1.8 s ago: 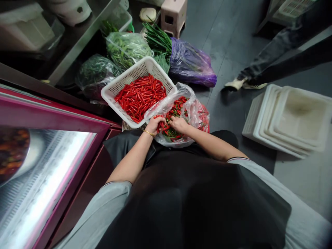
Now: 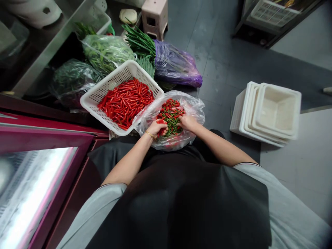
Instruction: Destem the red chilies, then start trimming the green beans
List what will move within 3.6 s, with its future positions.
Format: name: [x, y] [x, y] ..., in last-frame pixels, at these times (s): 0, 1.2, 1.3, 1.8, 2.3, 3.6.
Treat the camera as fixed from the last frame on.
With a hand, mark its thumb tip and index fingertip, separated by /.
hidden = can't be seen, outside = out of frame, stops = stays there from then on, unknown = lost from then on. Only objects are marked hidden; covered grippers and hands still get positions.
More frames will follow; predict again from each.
handful of red chilies: [161, 125] [156, 124] [157, 128] [154, 134] [154, 120] [148, 126]
left hand: [169, 126]/[166, 124] [165, 130]/[162, 124] [165, 135]/[163, 129] [159, 138]/[160, 133] [160, 121]/[154, 118] [157, 129]/[154, 123]
right hand: [177, 122]/[178, 121] [164, 124]/[165, 125] [166, 129]/[168, 130] [170, 123]/[170, 120] [166, 114]/[167, 115] [163, 129]/[164, 130]

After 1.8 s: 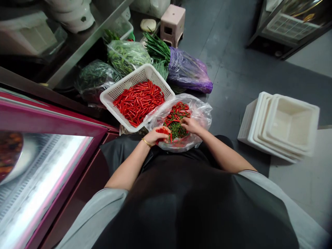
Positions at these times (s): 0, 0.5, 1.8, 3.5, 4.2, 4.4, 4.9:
handful of red chilies: [163, 133] [164, 119] [158, 125] hidden hidden hidden hidden
left hand: [169, 137]/[169, 132] [170, 122]/[165, 118] [166, 128]/[164, 122] unknown
right hand: [179, 124]/[178, 122] [176, 115]/[177, 116] [172, 129]/[172, 131] [194, 123]/[194, 120] [179, 124]/[180, 125] [181, 124]/[182, 129] [179, 128]/[184, 133]

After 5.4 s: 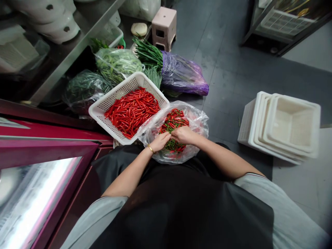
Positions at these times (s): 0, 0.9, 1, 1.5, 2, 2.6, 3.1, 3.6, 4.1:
handful of red chilies: hidden hidden hidden [168, 147] [164, 133] [161, 136] [167, 139] [151, 130] [165, 134]
left hand: [173, 134]/[168, 140] [172, 134]/[174, 134] [171, 134]/[174, 134] [172, 147]/[173, 149] [172, 131]/[167, 133] [169, 136]/[167, 139] [175, 143]/[169, 144] [154, 131]/[152, 134] [169, 135]/[168, 135]
right hand: [172, 136]/[175, 137] [174, 138]/[177, 142] [174, 138]/[177, 142] [178, 141]/[177, 147] [175, 134]/[178, 135] [175, 148]/[177, 147] [171, 137]/[172, 137] [174, 132]/[172, 131] [176, 130]/[174, 129]

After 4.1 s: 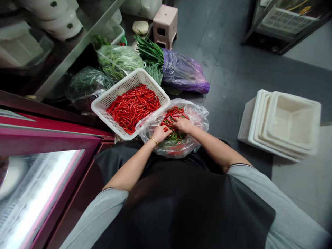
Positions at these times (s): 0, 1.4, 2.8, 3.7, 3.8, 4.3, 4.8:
handful of red chilies: [165, 129] [156, 124] [166, 130] [167, 143] [165, 151] [158, 143] [165, 130]
left hand: [169, 130]/[169, 131] [163, 127]/[161, 127] [175, 135]/[172, 131] [174, 152]/[171, 147] [172, 157]/[170, 152] [160, 143]/[166, 137] [171, 130]/[169, 127]
right hand: [176, 126]/[174, 126] [173, 127]/[173, 125] [172, 128]/[178, 130] [174, 141]/[178, 143] [177, 143]/[179, 147] [174, 126]/[175, 126] [170, 129]/[172, 132]

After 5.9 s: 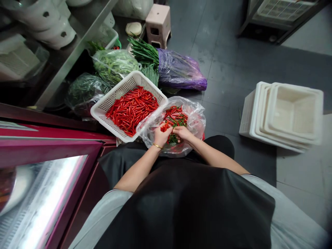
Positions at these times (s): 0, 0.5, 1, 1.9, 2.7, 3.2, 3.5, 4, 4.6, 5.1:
handful of red chilies: [165, 128] [163, 136] [150, 127] hidden hidden hidden hidden hidden hidden hidden
handful of red chilies: hidden hidden hidden hidden [155, 136] [155, 126] [158, 128] [165, 130] [160, 127] [166, 133]
left hand: [172, 127]/[168, 127] [171, 131]/[167, 135] [154, 115]/[152, 124] [172, 122]/[169, 127] [161, 131]/[160, 133] [157, 127]/[160, 126] [177, 145]/[179, 144] [173, 128]/[172, 132] [166, 126]/[167, 126] [174, 134]/[169, 137]
right hand: [171, 131]/[175, 134] [171, 143]/[175, 146] [174, 124]/[173, 130] [173, 127]/[175, 125] [165, 130]/[170, 125] [178, 125]/[178, 121] [187, 120]/[188, 121] [179, 131]/[181, 132] [175, 122]/[173, 121] [172, 126]/[173, 129]

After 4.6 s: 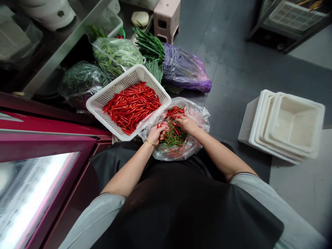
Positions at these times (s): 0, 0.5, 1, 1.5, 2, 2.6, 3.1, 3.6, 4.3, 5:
handful of red chilies: [160, 128] [166, 135] [160, 131] [166, 134] [163, 137] [168, 125] [158, 130] [160, 129] [160, 132] [164, 143]
left hand: [167, 127]/[168, 127] [174, 137]/[169, 139] [166, 131]/[166, 133] [176, 137]/[170, 137] [173, 138]/[169, 139] [175, 129]/[173, 125] [165, 128]/[163, 129] [169, 126]/[168, 129] [171, 132]/[167, 135] [168, 135]/[166, 139]
right hand: [176, 123]/[175, 122] [173, 128]/[174, 130] [173, 128]/[176, 125] [174, 130]/[176, 132] [170, 133]/[173, 138] [174, 120]/[174, 121] [179, 128]/[181, 123] [183, 116]/[183, 118] [175, 147]/[177, 148] [170, 159]/[174, 160]

